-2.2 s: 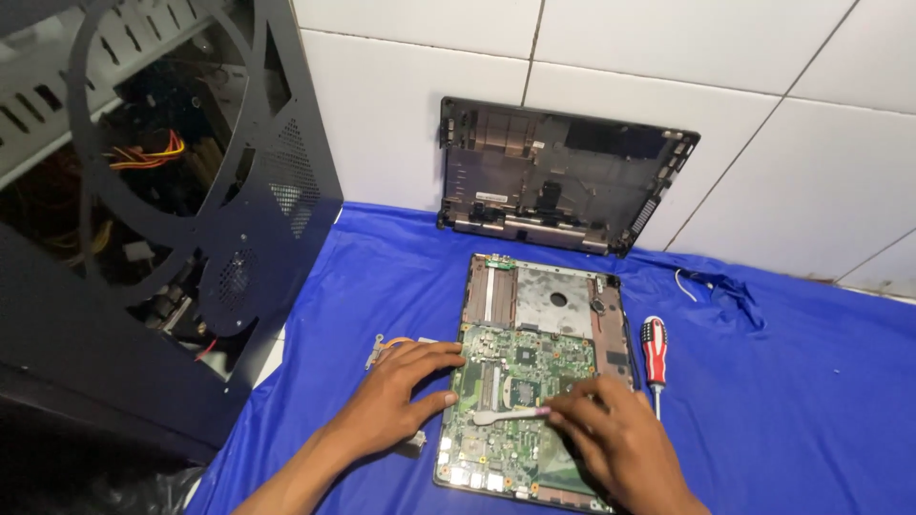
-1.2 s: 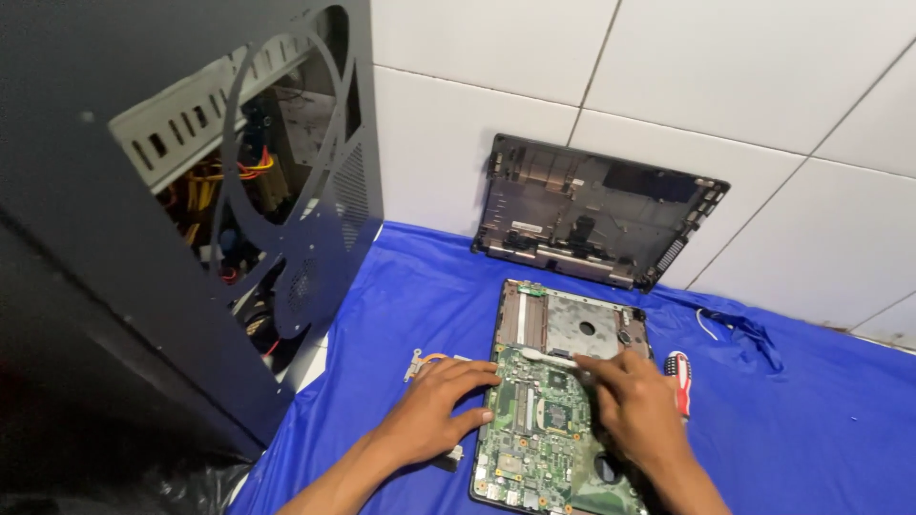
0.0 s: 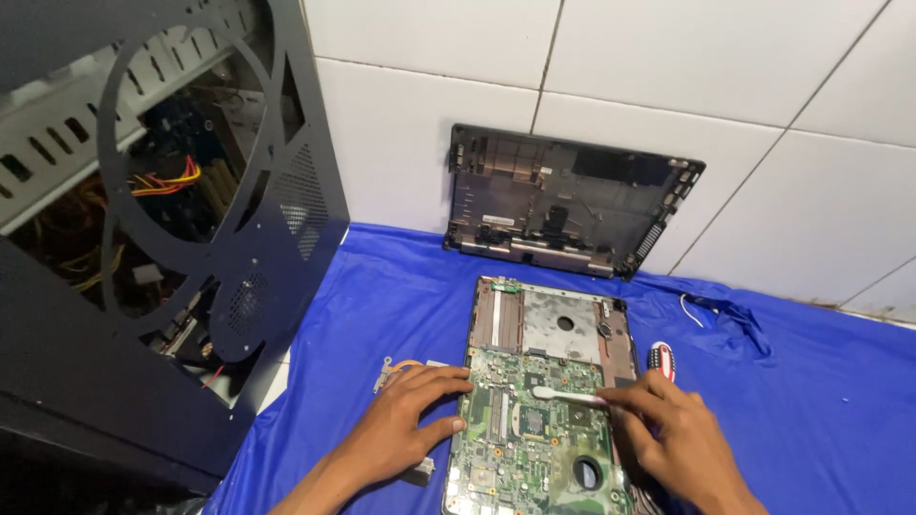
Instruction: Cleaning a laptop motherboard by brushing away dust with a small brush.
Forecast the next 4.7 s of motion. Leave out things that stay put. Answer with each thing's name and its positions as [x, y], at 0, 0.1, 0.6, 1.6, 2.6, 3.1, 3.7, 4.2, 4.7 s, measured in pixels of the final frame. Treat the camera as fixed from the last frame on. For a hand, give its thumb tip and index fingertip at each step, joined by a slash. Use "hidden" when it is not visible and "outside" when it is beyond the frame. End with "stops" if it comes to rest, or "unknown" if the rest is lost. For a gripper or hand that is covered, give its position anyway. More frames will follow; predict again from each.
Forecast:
white and pink toothbrush: [584, 398] [569, 418] [572, 399] [571, 427] [574, 455] [583, 455] [580, 457] [580, 461] [557, 460]
left hand: [464, 422]/[473, 389] [464, 422]/[473, 388] [463, 422]/[472, 388] [463, 421]/[473, 388] outside unknown
right hand: [616, 418]/[592, 403] [607, 423]/[583, 406] [618, 419]/[589, 397] [615, 428]/[586, 422] [594, 420]/[619, 440] [605, 421]/[623, 443] [605, 422]/[630, 442] [600, 424]/[620, 447] [562, 457]/[587, 451]

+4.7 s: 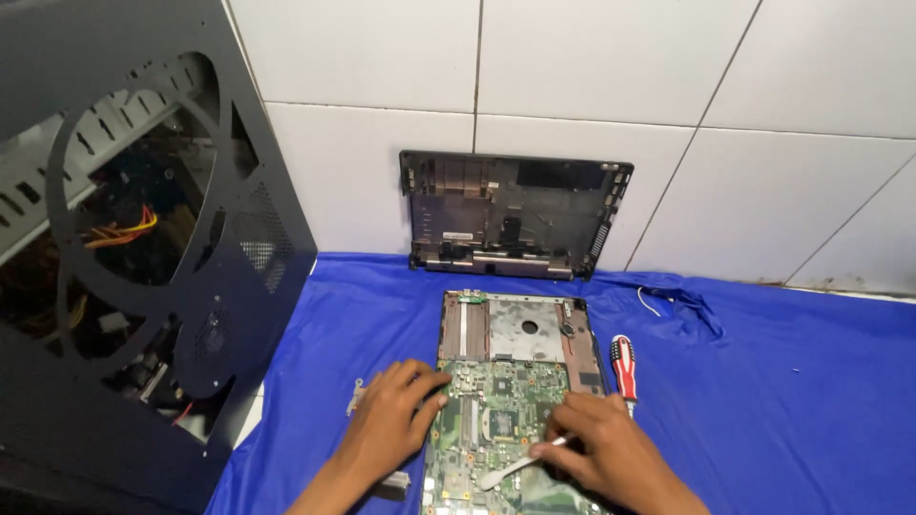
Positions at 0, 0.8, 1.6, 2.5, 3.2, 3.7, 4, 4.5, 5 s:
white and pink toothbrush: [525, 461] [538, 383] [605, 397] [585, 383] [576, 373] [573, 372] [551, 373] [563, 406] [520, 384]
right hand: [528, 456]/[553, 448] [556, 397]/[555, 378] [636, 403]/[620, 394] [614, 390]/[599, 383] [606, 387]/[590, 374] [610, 390]/[587, 369] [586, 394]/[555, 375] [584, 409]/[568, 401] [542, 413]/[527, 386]

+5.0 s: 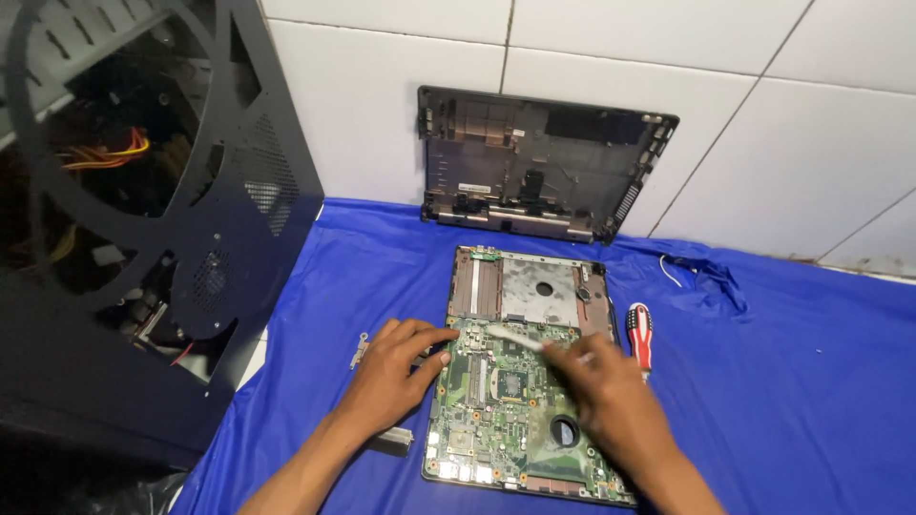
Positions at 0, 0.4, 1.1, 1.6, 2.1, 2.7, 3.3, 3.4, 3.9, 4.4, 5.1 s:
white and pink toothbrush: [532, 345] [500, 356] [492, 360] [490, 375] [534, 377] [532, 403] [533, 432] [524, 437] [540, 431] [530, 451] [548, 416]
right hand: [554, 376]/[540, 348] [515, 408]/[508, 375] [492, 402]/[497, 376] [490, 418]/[493, 384] [557, 378]/[542, 370] [557, 406]/[546, 394] [546, 405]/[559, 417] [534, 414]/[554, 428] [558, 399]/[580, 412] [541, 411]/[569, 426] [569, 379]/[587, 405]

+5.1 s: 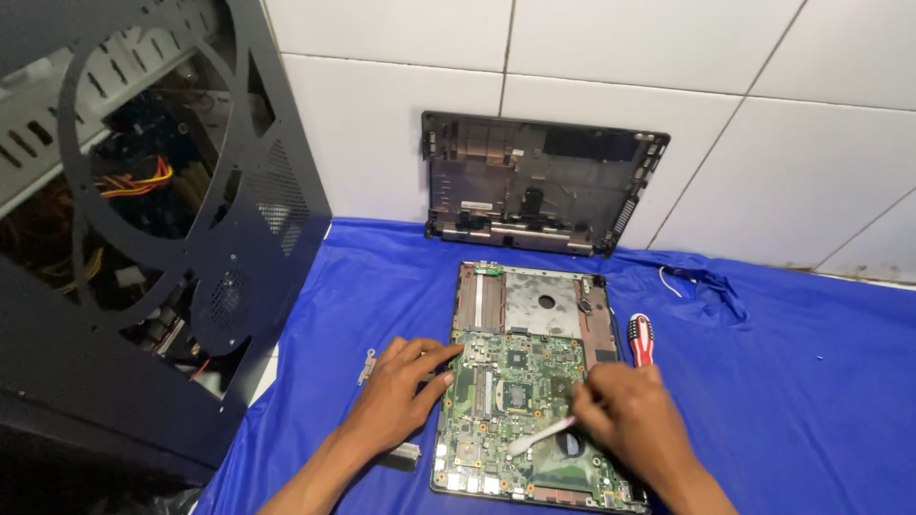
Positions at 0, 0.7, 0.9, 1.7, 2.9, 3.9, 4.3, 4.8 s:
white and pink toothbrush: [554, 429] [552, 427] [562, 416] [528, 440] [509, 408] [532, 363] [550, 380] [590, 391]
right hand: [573, 391]/[592, 417] [571, 398]/[590, 407] [582, 385]/[595, 397] [542, 434]/[556, 424] [542, 428]/[530, 412] [573, 388]/[546, 368] [606, 395]/[573, 381] [633, 397]/[611, 393]

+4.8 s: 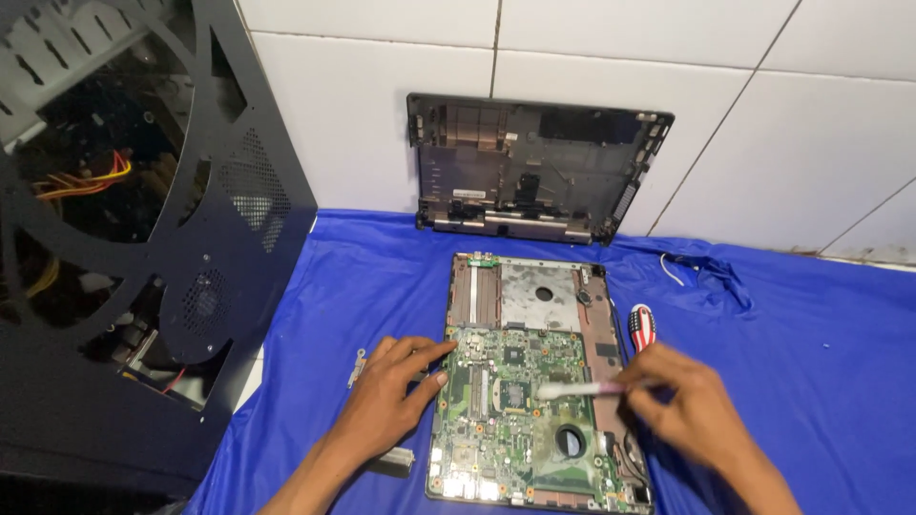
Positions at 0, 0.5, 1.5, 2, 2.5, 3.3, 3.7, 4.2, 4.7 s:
white and pink toothbrush: [591, 388] [608, 371] [635, 370] [602, 350] [541, 352] [507, 337] [489, 349] [500, 386] [500, 370]
right hand: [636, 393]/[613, 389] [647, 381]/[630, 373] [674, 372]/[662, 368] [638, 361]/[625, 355] [577, 372]/[565, 358] [550, 357]/[526, 341] [523, 376]/[500, 353] [523, 447]/[505, 395] [507, 418]/[506, 388]

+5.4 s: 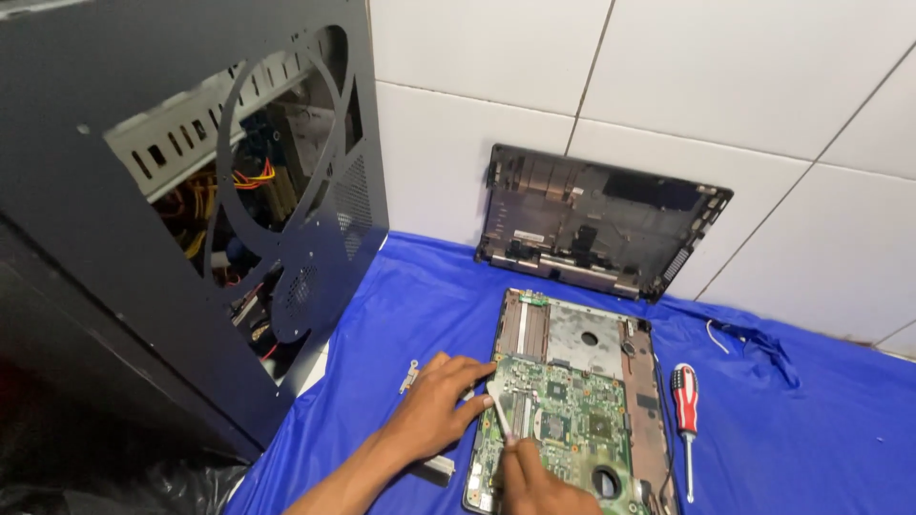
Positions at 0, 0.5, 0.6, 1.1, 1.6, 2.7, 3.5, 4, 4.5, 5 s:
white and pink toothbrush: [505, 426] [559, 436] [539, 447] [564, 456] [560, 486] [576, 504] outside [548, 506] [540, 490] [542, 456]
right hand: [506, 461]/[509, 438] [602, 442]/[576, 429] [574, 449]/[553, 445] [614, 459]/[587, 455] [599, 475]/[580, 473] [600, 479]/[602, 490] [612, 464]/[628, 470] [563, 482]/[598, 495] [559, 460]/[584, 472] [568, 452]/[586, 431]

